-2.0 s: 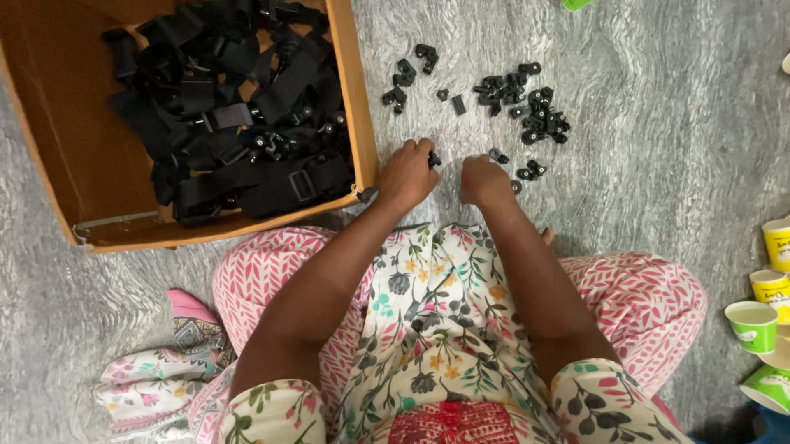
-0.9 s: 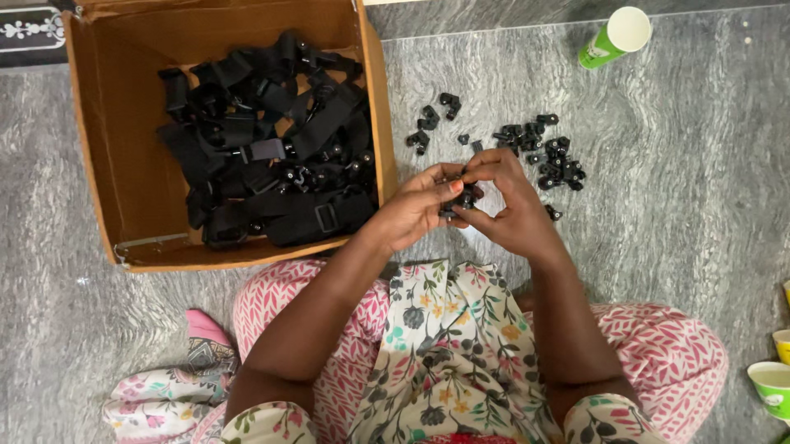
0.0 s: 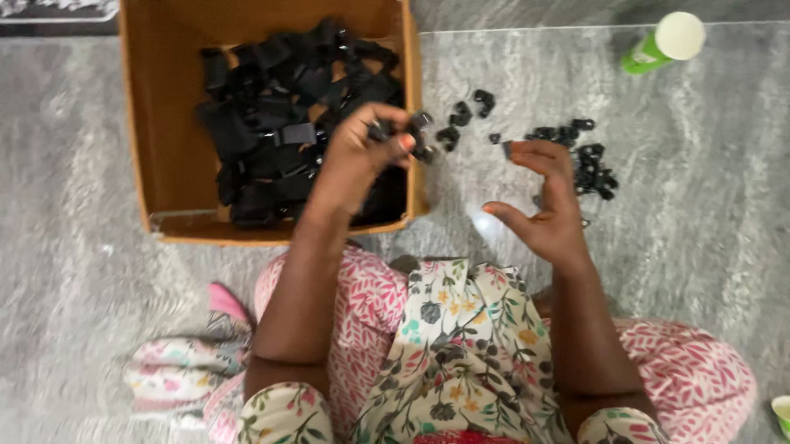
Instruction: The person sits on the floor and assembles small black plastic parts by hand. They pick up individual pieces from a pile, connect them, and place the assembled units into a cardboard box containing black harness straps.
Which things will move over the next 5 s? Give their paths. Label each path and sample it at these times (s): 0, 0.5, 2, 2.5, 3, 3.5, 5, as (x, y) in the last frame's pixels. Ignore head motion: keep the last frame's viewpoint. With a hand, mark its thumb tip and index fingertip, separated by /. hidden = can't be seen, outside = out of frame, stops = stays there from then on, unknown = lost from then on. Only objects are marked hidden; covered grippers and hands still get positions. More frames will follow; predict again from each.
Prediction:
bunch of black plastic mounts: (405, 136) (338, 159) hidden hidden hidden hidden hidden
left hand: (411, 142)/(407, 125) (335, 173)/(334, 164) (479, 200)/(481, 188) (480, 203)/(480, 189) (480, 201)/(480, 189) (481, 201)/(480, 187) (485, 174)/(493, 155)
right hand: (483, 209)/(512, 159) (471, 199)/(492, 162) (562, 148)/(578, 128) (518, 164)/(529, 143) (545, 166)/(554, 143) (555, 164)/(557, 143) (569, 150)/(569, 147)

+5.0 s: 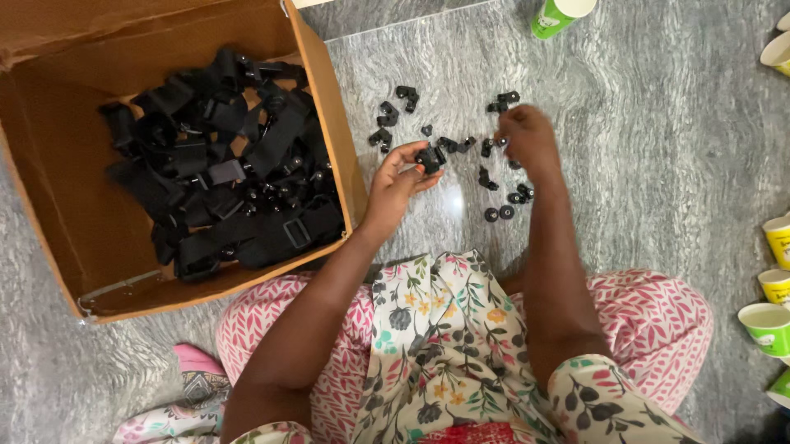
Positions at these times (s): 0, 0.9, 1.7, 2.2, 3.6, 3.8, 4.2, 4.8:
black plastic mount assembly: (430, 159) (432, 156) (430, 161) (415, 155) (281, 144) (302, 155) hidden hidden
left hand: (420, 168)/(424, 147) (427, 173)/(425, 149) (428, 172)/(427, 146) (418, 165)/(415, 137) (269, 145)/(270, 125) (300, 156)/(299, 144) (295, 161)/(299, 145) (325, 135)/(319, 125)
right hand: (498, 124)/(499, 120) (458, 152)/(463, 150) (443, 153)/(437, 157) (491, 113)/(485, 112) (378, 174)/(367, 164) (382, 171)/(375, 161) (454, 118)/(450, 108) (383, 169)/(366, 138)

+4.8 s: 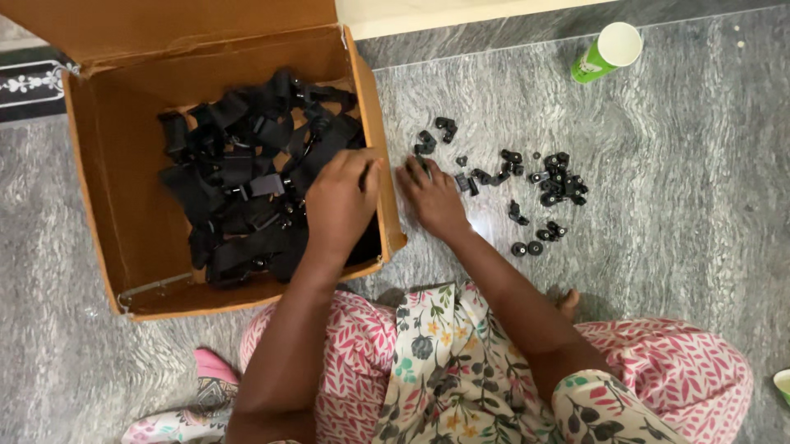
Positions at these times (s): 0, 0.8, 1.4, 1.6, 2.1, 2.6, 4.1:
black L-shaped plastic mount: (418, 164) (435, 181) (426, 179) (427, 178) (363, 147) (346, 166) hidden
black L-shaped plastic mount: (425, 143) (425, 143) (425, 143) (425, 143) (425, 143) (425, 143) (476, 220)
left hand: (378, 165)/(374, 155) (414, 187)/(416, 170) (406, 185)/(409, 169) (407, 186)/(410, 169) (347, 161)/(345, 148) (355, 169)/(352, 158) (425, 196)/(426, 176)
right hand: (417, 198)/(404, 168) (451, 177)/(441, 163) (439, 201)/(435, 156) (433, 197)/(435, 157) (451, 187)/(454, 142) (463, 162)/(458, 145) (479, 243)/(476, 197)

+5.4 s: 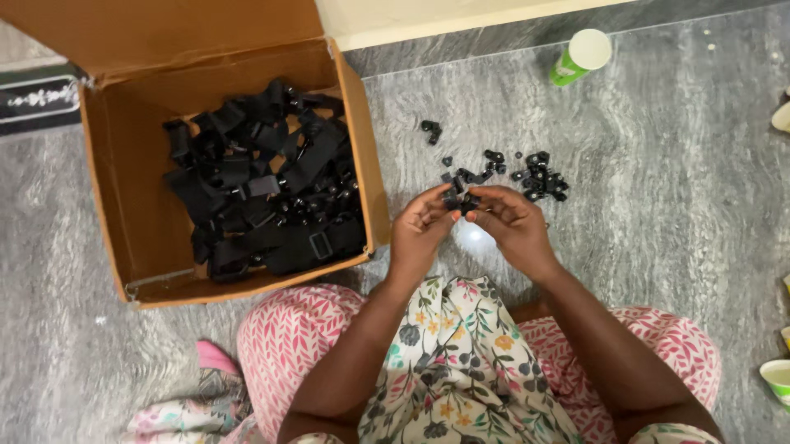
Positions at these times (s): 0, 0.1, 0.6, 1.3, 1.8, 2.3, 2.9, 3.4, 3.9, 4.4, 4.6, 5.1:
black L-shaped plastic mount: (459, 200) (459, 200) (325, 190) hidden hidden hidden hidden hidden hidden hidden hidden hidden
black L-shaped plastic mount: (431, 131) (431, 131) (431, 131) (431, 131) (431, 131) (430, 132) (475, 201) (467, 186) (470, 180) (323, 186) hidden hidden
left hand: (458, 215)/(450, 184) (455, 212)/(448, 180) (322, 192)/(320, 182) (335, 189)/(326, 176) (436, 189)/(431, 175) (429, 182)/(421, 166) (463, 208)/(466, 185) (450, 203)/(449, 178) (461, 204)/(448, 166) (334, 198)/(312, 168) (340, 191)/(327, 172) (333, 170)/(312, 143)
right hand: (474, 217)/(471, 192) (474, 217)/(475, 188) (452, 227)/(446, 207) (464, 204)/(460, 195) (475, 155)/(472, 151) (426, 151)/(423, 122) (484, 203)/(478, 196) (483, 188)/(473, 178) (486, 185)/(474, 176) (466, 201)/(456, 201) (464, 208)/(453, 208) (508, 175)/(496, 178)

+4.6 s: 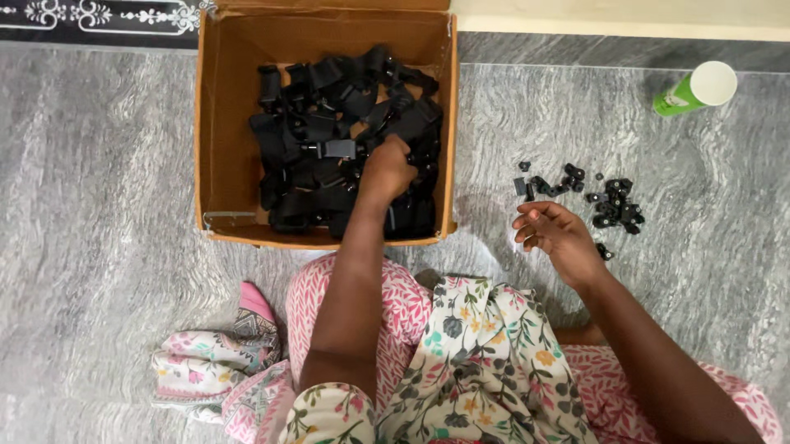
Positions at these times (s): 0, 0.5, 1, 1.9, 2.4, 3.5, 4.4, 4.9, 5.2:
small black plastic connector: hidden hidden hidden (571, 208) (571, 208) (571, 208) (553, 221) (556, 198) (532, 183)
pile of small black plastic parts: (616, 206) (616, 206) (616, 206) (608, 204) (568, 201) (572, 208) (597, 208) stops
left hand: (409, 170)/(401, 148) (414, 146)/(400, 115) (545, 229)/(549, 208) (522, 231)/(523, 208) (512, 223)/(513, 205) (492, 211)/(498, 197) (491, 200)/(505, 189) (524, 219)/(522, 200) (505, 200)/(507, 195)
right hand: (536, 214)/(523, 212) (598, 190)/(581, 191) (595, 251)/(604, 234) (622, 212)/(653, 206) (579, 209)/(589, 197) (564, 220)/(559, 201) (529, 250)/(521, 231) (536, 219)/(532, 212) (559, 207)/(550, 198)

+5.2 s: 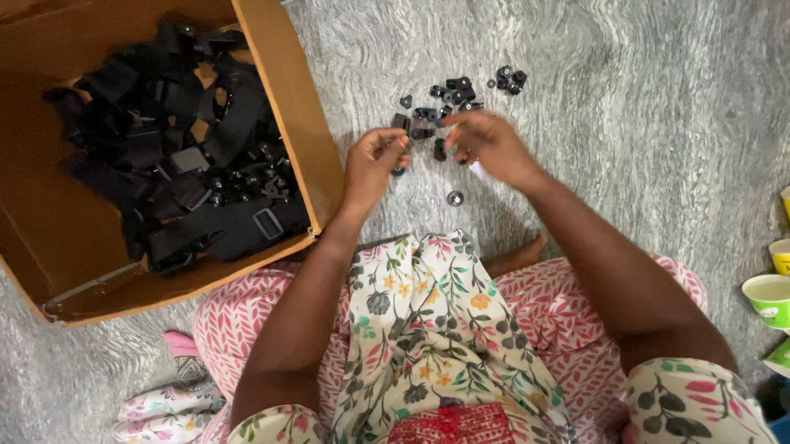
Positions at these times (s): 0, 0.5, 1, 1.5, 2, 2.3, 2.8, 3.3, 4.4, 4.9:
small black plastic connector: (390, 143) (385, 137) (394, 138) (405, 141) (407, 148) (396, 161) (375, 154) (358, 161) (363, 168) (366, 167)
small black plastic connector: (439, 149) (439, 149) (450, 150) (451, 139) (446, 151) (441, 154) (407, 136) (400, 131) (391, 121) (385, 127)
round black plastic knob: (456, 197) (456, 197) (456, 197) (456, 197) (456, 197) (456, 197) (456, 197) (448, 195) (444, 177) (442, 176)
left hand: (404, 146)/(405, 138) (402, 144)/(392, 133) (408, 146)/(397, 129) (412, 153)/(407, 122) (419, 159)/(417, 126) (433, 166)/(425, 150) (408, 143)/(408, 132) (400, 137)/(403, 126) (379, 126)/(391, 114) (372, 126)/(393, 126)
right hand: (458, 136)/(447, 128) (476, 131)/(478, 121) (455, 177)/(442, 154) (454, 153)/(447, 130) (451, 163)/(443, 144) (447, 160)/(440, 146) (428, 189)/(420, 160) (451, 202)/(448, 187) (447, 190)/(448, 173) (445, 192)/(447, 173)

